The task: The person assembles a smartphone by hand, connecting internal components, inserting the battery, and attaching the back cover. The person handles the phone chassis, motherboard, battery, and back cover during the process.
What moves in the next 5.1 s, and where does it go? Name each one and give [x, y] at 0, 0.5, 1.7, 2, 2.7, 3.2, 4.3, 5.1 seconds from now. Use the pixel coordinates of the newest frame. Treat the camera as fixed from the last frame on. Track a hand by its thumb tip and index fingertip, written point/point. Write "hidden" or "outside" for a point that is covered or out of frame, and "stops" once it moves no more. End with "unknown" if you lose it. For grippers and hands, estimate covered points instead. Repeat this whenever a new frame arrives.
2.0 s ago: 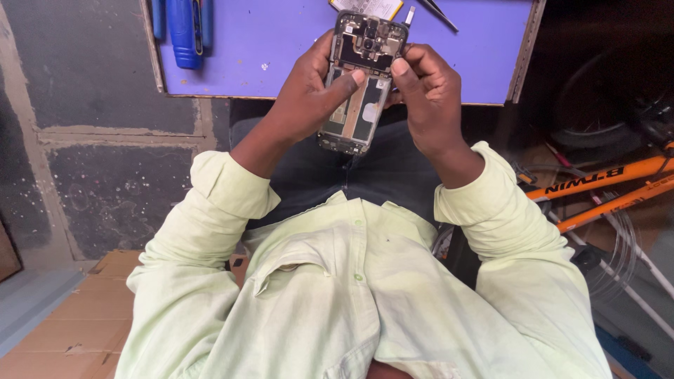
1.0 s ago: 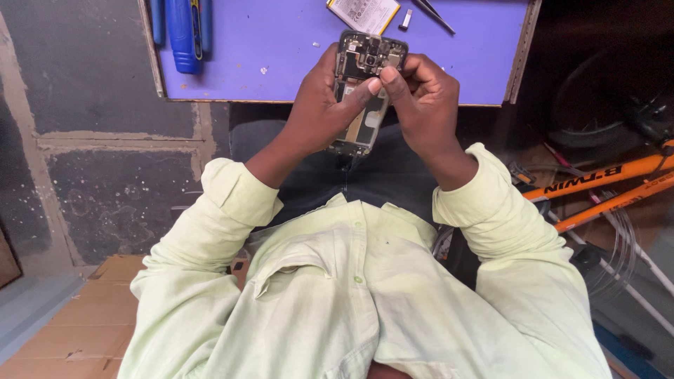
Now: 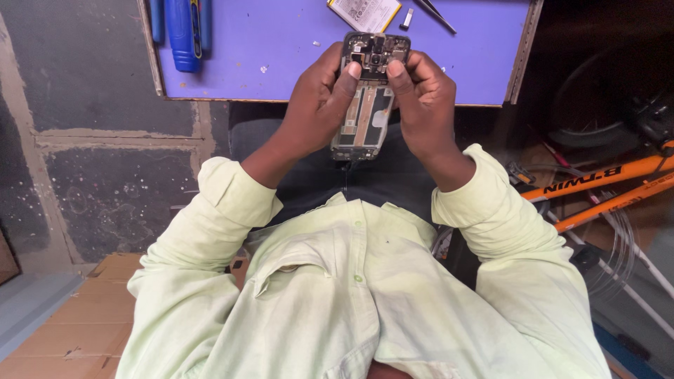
open phone chassis: [366, 98] [368, 98] [363, 98] [367, 115] [363, 117] [360, 119] [361, 115] [361, 107]
phone motherboard: [375, 58] [374, 52] [377, 56] [383, 68] [377, 75] [373, 75] [376, 75] [468, 42]
left hand: [356, 68]/[368, 65] [341, 63]/[387, 65] [343, 71]/[387, 81] [352, 80]/[393, 84] [369, 105]/[391, 72] [373, 98]/[385, 77] [373, 103]/[387, 81] [366, 97]/[388, 72]
right hand: [395, 67]/[383, 67] [389, 64]/[393, 45] [369, 93]/[378, 91] [372, 98]/[382, 95] [389, 86]/[417, 54] [379, 104]/[407, 58] [383, 101]/[416, 59] [475, 45]/[468, 29]

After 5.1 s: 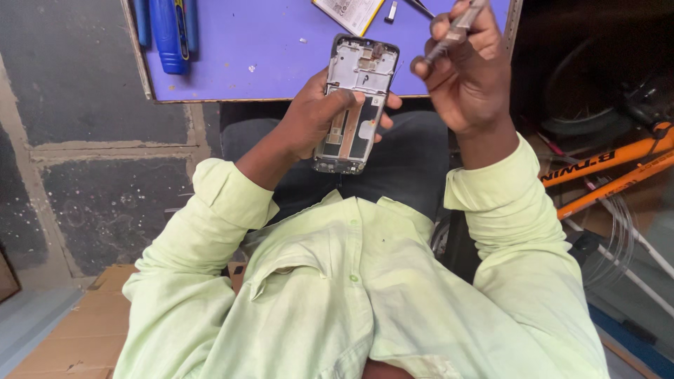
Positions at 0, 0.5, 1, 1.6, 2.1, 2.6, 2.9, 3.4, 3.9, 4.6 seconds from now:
phone motherboard: [455, 34] [469, 44] [471, 47] [451, 45] [434, 45] [411, 50] [402, 61] [397, 57] [387, 51] [385, 52]
right hand: [462, 36]/[455, 22] [453, 71]/[440, 32] [450, 74]/[438, 34] [450, 57]/[434, 34] [436, 54]/[427, 49] [414, 62]/[410, 56] [407, 66]/[401, 59] [404, 65]/[401, 61] [401, 63]/[399, 46] [404, 58]/[395, 53]

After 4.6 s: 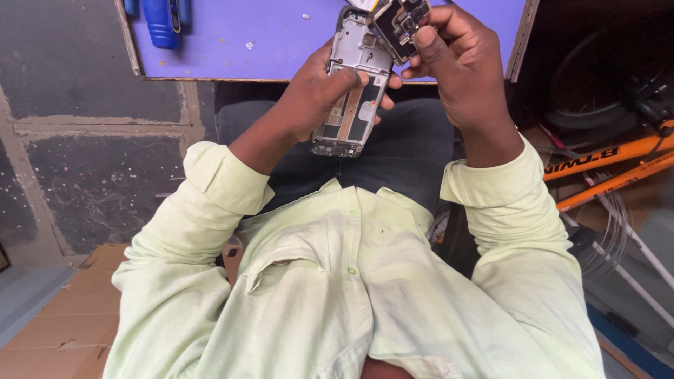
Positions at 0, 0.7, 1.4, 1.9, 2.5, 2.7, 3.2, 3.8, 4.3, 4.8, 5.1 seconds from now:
phone motherboard: [400, 26] [377, 46] [375, 48] [375, 50] [371, 50] [370, 45] [365, 36] [373, 49] stops
left hand: [357, 77]/[377, 50] [363, 77]/[381, 46] [367, 83]/[381, 52] [369, 82]/[382, 53] [369, 85]/[384, 52] [363, 83]/[382, 50] [353, 73]/[371, 47] [366, 82]/[375, 57] stops
right hand: [422, 34]/[410, 27] [396, 49]/[420, 37] [396, 47]/[410, 35] [395, 49]/[409, 39] [392, 50]/[403, 39] [390, 50]/[403, 36] [376, 72]/[398, 31] [382, 83]/[410, 37] [381, 74]/[402, 37] [376, 74]/[401, 41] [377, 80]/[403, 44]

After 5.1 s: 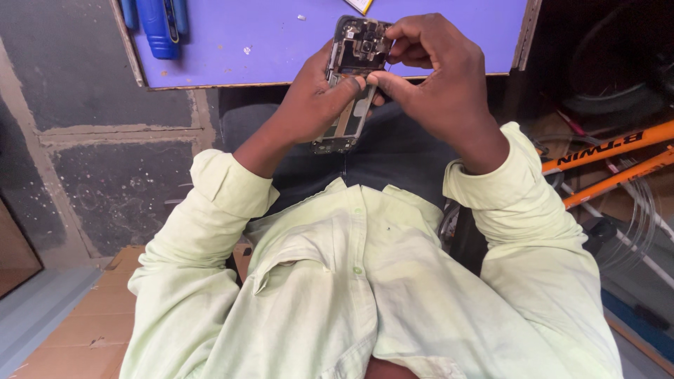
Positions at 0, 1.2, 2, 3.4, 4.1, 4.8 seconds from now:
open phone chassis: [353, 86] [350, 89] [350, 80] [368, 91] [359, 96] [349, 83]
left hand: [360, 80]/[371, 50] [362, 81]/[372, 59] [326, 34]/[372, 50] [348, 46]/[376, 32] [338, 46]/[367, 48] [354, 47]/[367, 37]
right hand: [371, 78]/[394, 39] [376, 75]/[391, 35] [373, 70]/[384, 34] [402, 46]/[400, 24] [385, 47]/[395, 18] [372, 75]/[392, 30]

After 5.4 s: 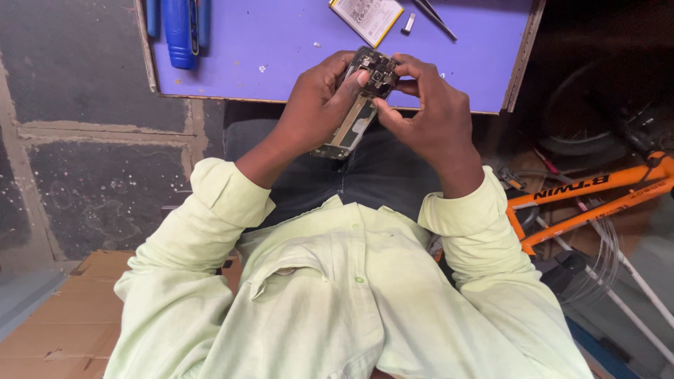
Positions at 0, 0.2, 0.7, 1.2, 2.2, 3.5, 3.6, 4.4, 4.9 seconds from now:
open phone chassis: [353, 104] [354, 106] [353, 110] [353, 108] [359, 110] [363, 109] [363, 109] [368, 109] [368, 114]
left hand: [365, 75]/[373, 64] [364, 76]/[373, 65] [361, 70]/[372, 67] [356, 66]/[371, 63] [364, 73]/[384, 56] [369, 78]/[383, 60] [367, 75]/[384, 63] [380, 99]/[383, 69] [380, 102]/[385, 74]
right hand: [376, 102]/[400, 64] [377, 103]/[401, 59] [374, 106]/[398, 59] [373, 105]/[399, 59] [376, 102]/[409, 54] [376, 108]/[420, 60] [381, 111]/[425, 58] [406, 92]/[414, 52] [406, 88]/[411, 62]

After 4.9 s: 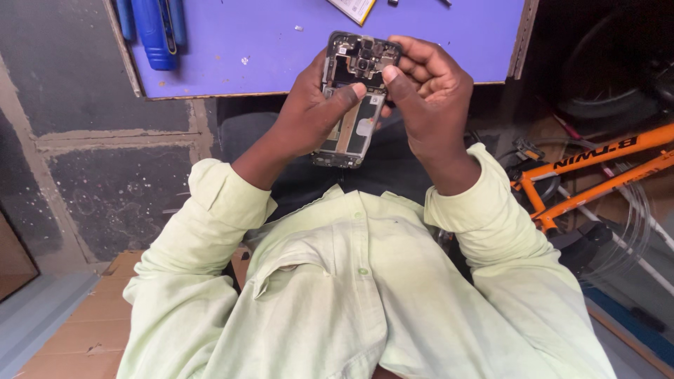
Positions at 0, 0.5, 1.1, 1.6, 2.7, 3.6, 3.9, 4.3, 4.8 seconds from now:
phone motherboard: [362, 61] [354, 53] [362, 62] [365, 58] [378, 55] [376, 58] [374, 52] [376, 55] [350, 45]
left hand: [361, 87]/[366, 56] [349, 79]/[363, 48] [362, 82]/[368, 56] [365, 96]/[367, 55] [357, 78]/[369, 56] [356, 82]/[368, 66] [354, 79]/[366, 60] [355, 82]/[370, 59] [352, 78]/[346, 55]
right hand: [389, 69]/[393, 38] [408, 66]/[392, 30] [389, 74]/[393, 41] [390, 72]/[396, 39] [404, 69]/[411, 30] [401, 72]/[410, 31] [393, 77]/[407, 26] [393, 78]/[408, 25] [392, 90]/[438, 23]

